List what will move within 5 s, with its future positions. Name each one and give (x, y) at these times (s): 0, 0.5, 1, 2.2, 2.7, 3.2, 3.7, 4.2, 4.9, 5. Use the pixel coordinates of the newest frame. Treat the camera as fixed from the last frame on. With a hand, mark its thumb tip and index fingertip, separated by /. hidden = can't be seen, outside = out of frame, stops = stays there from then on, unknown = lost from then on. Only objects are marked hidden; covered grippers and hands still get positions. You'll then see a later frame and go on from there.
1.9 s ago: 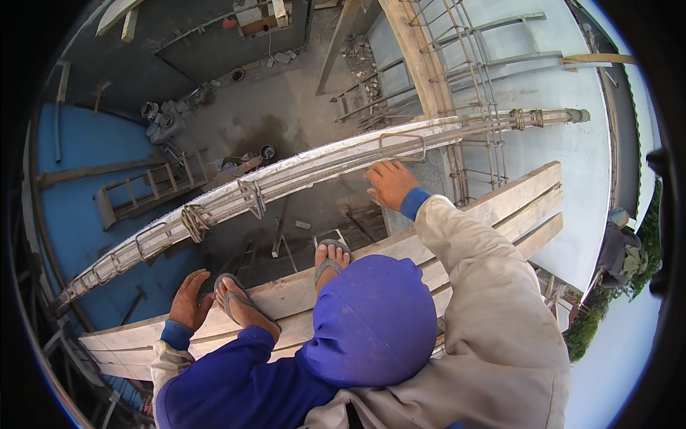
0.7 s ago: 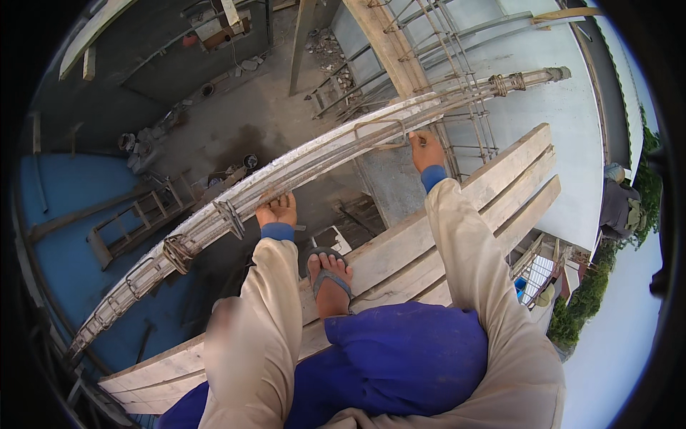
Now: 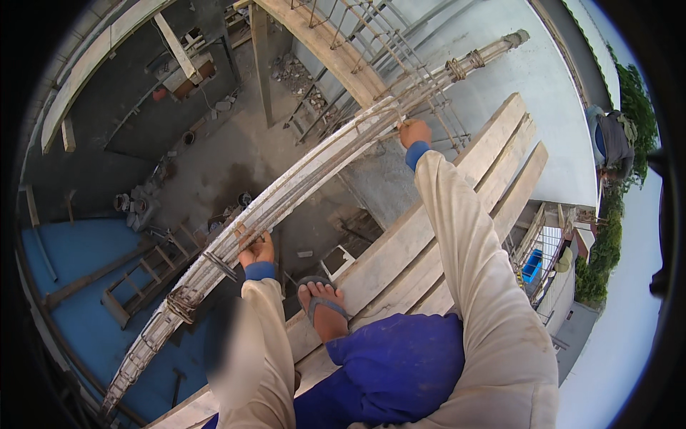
rectangular steel rebar stirrup: (378, 121) (380, 117) (383, 117) (397, 106) (401, 98) (408, 102) stops
rectangular steel rebar stirrup: (222, 264) (222, 264) (222, 264) (222, 264) (222, 264) (222, 264) (222, 264) (237, 247) (299, 178) (318, 163)
rectangular steel rebar stirrup: (218, 266) (218, 266) (218, 266) (218, 266) (218, 266) (218, 266) (218, 266) (232, 250) stops
left hand: (239, 231)/(234, 225) (238, 235)/(236, 228) (235, 239)/(235, 229) (236, 241)/(236, 232) (242, 241)/(246, 234) (253, 235)/(264, 234) (242, 278)/(239, 279) (252, 260)/(246, 255) (233, 260)/(232, 259) (235, 258)/(234, 258)
right hand: (397, 125)/(403, 127) (397, 124)/(403, 116) (416, 145)/(412, 131) (401, 111)/(394, 100) (410, 109)/(404, 83) (364, 196)/(359, 180) (257, 248)/(268, 247) (245, 252)/(256, 256) (322, 172)/(328, 175) (339, 160)/(344, 163)

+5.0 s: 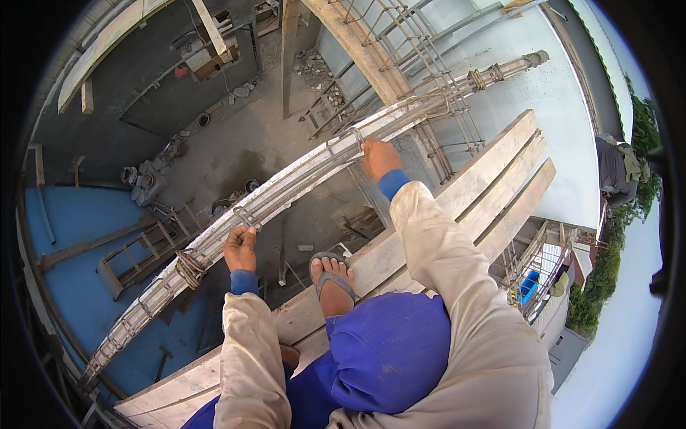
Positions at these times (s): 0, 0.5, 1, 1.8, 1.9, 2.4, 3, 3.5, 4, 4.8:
rectangular steel rebar stirrup: (344, 146) (398, 120) stops
rectangular steel rebar stirrup: (245, 218) (251, 211) (270, 200) (334, 152) (362, 134) stops
rectangular steel rebar stirrup: hidden hidden hidden hidden hidden (196, 257) (199, 253) (224, 231) (247, 211) (282, 195)
left hand: (250, 228)/(248, 228) (257, 222)/(253, 222) (278, 210)/(274, 210) (155, 292)/(158, 283) (152, 316)/(152, 312) (187, 293)/(184, 287) (195, 279)/(192, 279) (184, 287)/(180, 286) (196, 281)/(192, 280) (200, 280)/(196, 279)
right hand: (363, 146)/(367, 151) (414, 127)/(420, 120) (412, 121)/(418, 110) (347, 154)/(354, 151) (376, 135)/(381, 133) (387, 128)/(392, 118) (203, 260)/(213, 254) (225, 240)/(237, 237) (256, 214)/(264, 205) (296, 201)/(302, 197)

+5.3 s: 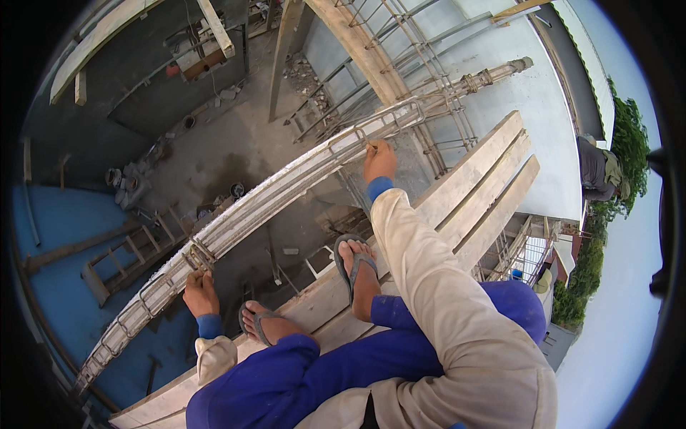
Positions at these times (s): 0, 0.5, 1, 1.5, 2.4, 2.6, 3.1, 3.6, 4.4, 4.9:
rectangular steel rebar stirrup: (347, 145) (336, 150) (329, 160) stops
rectangular steel rebar stirrup: hidden hidden (204, 250) (253, 206) (287, 185) (291, 183) (292, 183) (333, 155) stops
rectangular steel rebar stirrup: hidden hidden hidden hidden hidden hidden (210, 252) (220, 242) (253, 212) (253, 212)
rectangular steel rebar stirrup: hidden hidden hidden hidden hidden hidden hidden (205, 257) (240, 220) (249, 214)
rectangular steel rebar stirrup: hidden hidden hidden hidden hidden hidden hidden (194, 263) (198, 260) (218, 240)
left hand: (206, 274)/(203, 274) (204, 275)/(200, 277) (208, 271)/(204, 269) (208, 273)/(201, 274) (202, 272)/(195, 273) (201, 273)/(196, 275) (206, 270)/(204, 271) (196, 282)/(194, 281) (222, 266)/(215, 267) (235, 249)/(230, 250)
right hand: (369, 147)/(371, 145) (364, 148)/(366, 144) (220, 252)/(225, 243) (265, 215)/(270, 210) (300, 190)/(308, 185) (311, 187)/(316, 183) (284, 209)/(292, 209) (233, 251)/(239, 249) (257, 223)/(262, 222) (268, 216)/(274, 213)

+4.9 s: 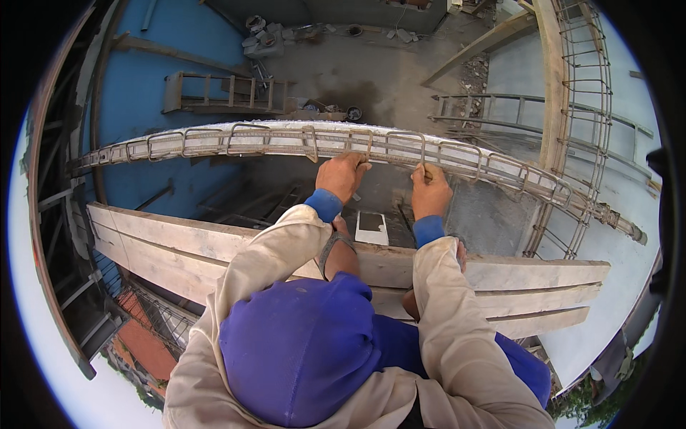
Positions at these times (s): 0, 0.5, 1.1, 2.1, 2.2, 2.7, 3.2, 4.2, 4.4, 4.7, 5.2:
rectangular steel rebar stirrup: (504, 174) (455, 159) (455, 157) (456, 158) (458, 161) (462, 158) (465, 159) (462, 159) stops
rectangular steel rebar stirrup: (404, 149) (362, 147) (362, 147) (361, 144) stops
rectangular steel rebar stirrup: (359, 145) (303, 144) (306, 141) (303, 142) (303, 142) (303, 142) (302, 143) (305, 142) (307, 141) (298, 139) (323, 142)
left hand: (369, 165)/(361, 162) (322, 156)/(314, 155) (291, 150)/(288, 152) (377, 166)/(370, 161) (378, 167)/(373, 161) (377, 161)/(371, 151) (278, 137)/(270, 129) (220, 138)/(215, 141) (279, 138)/(271, 138) (280, 138)/(276, 143) (377, 158)/(365, 154)
right hand: (419, 166)/(423, 167) (428, 164)/(428, 168) (427, 164)/(428, 165) (425, 162)/(428, 168) (426, 162)/(430, 168) (431, 159)/(439, 164) (429, 161)/(438, 167) (428, 163)/(436, 171) stops

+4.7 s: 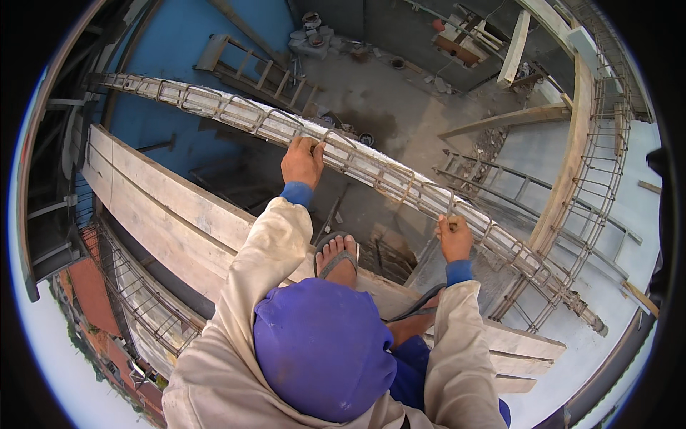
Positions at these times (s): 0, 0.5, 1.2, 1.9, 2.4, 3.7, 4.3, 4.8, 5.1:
rectangular steel rebar stirrup: (433, 199) (433, 199) (433, 199) (447, 209) (446, 204) hidden hidden hidden hidden
rectangular steel rebar stirrup: (338, 151) (362, 164) (380, 171) (378, 172) (377, 171) hidden hidden hidden hidden
thin tie wire: hidden hidden hidden hidden hidden (413, 334) (426, 320) (466, 214) (487, 93)
left hand: (324, 144)/(317, 146) (404, 196)/(394, 189) (363, 174)/(352, 175) (362, 177)/(362, 181) (357, 175)/(360, 181) (349, 185)/(337, 183) (352, 155)/(347, 157) (346, 214)/(342, 210) (320, 272)/(316, 265)
right hand: (442, 215)/(444, 224) (439, 215)/(444, 223) (439, 214)/(442, 222) (427, 216)/(435, 222) (425, 213)/(434, 216) (413, 341)/(422, 337) (430, 332)/(432, 332) (541, 241)/(539, 239) (519, 151)/(515, 149)

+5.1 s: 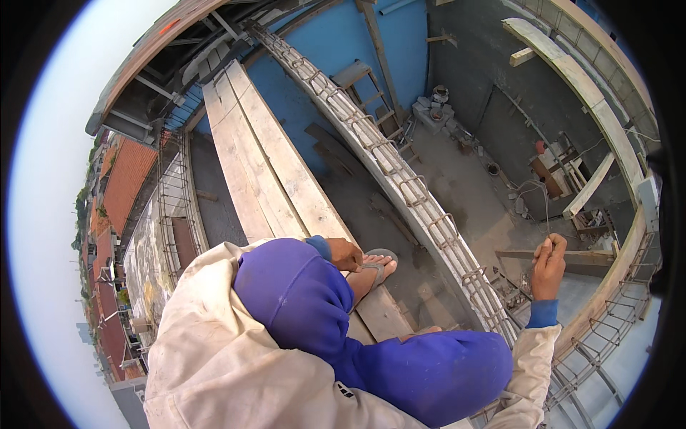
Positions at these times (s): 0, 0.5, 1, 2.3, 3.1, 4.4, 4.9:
thin tie wire: (539, 193) (564, 221) hidden (414, 120) hidden hidden hidden
left hand: (360, 269)/(358, 266) (363, 200)/(361, 192) (391, 159)/(402, 143) (311, 132)/(313, 127) (312, 88)/(330, 81) (235, 124)/(234, 120) (238, 120)/(238, 118)
right hand: (547, 244)/(545, 243) (562, 249)/(561, 250) (539, 337)/(532, 344) (423, 147)/(418, 154) (501, 243)/(494, 261) (392, 145)/(405, 145) (408, 135)/(413, 146)

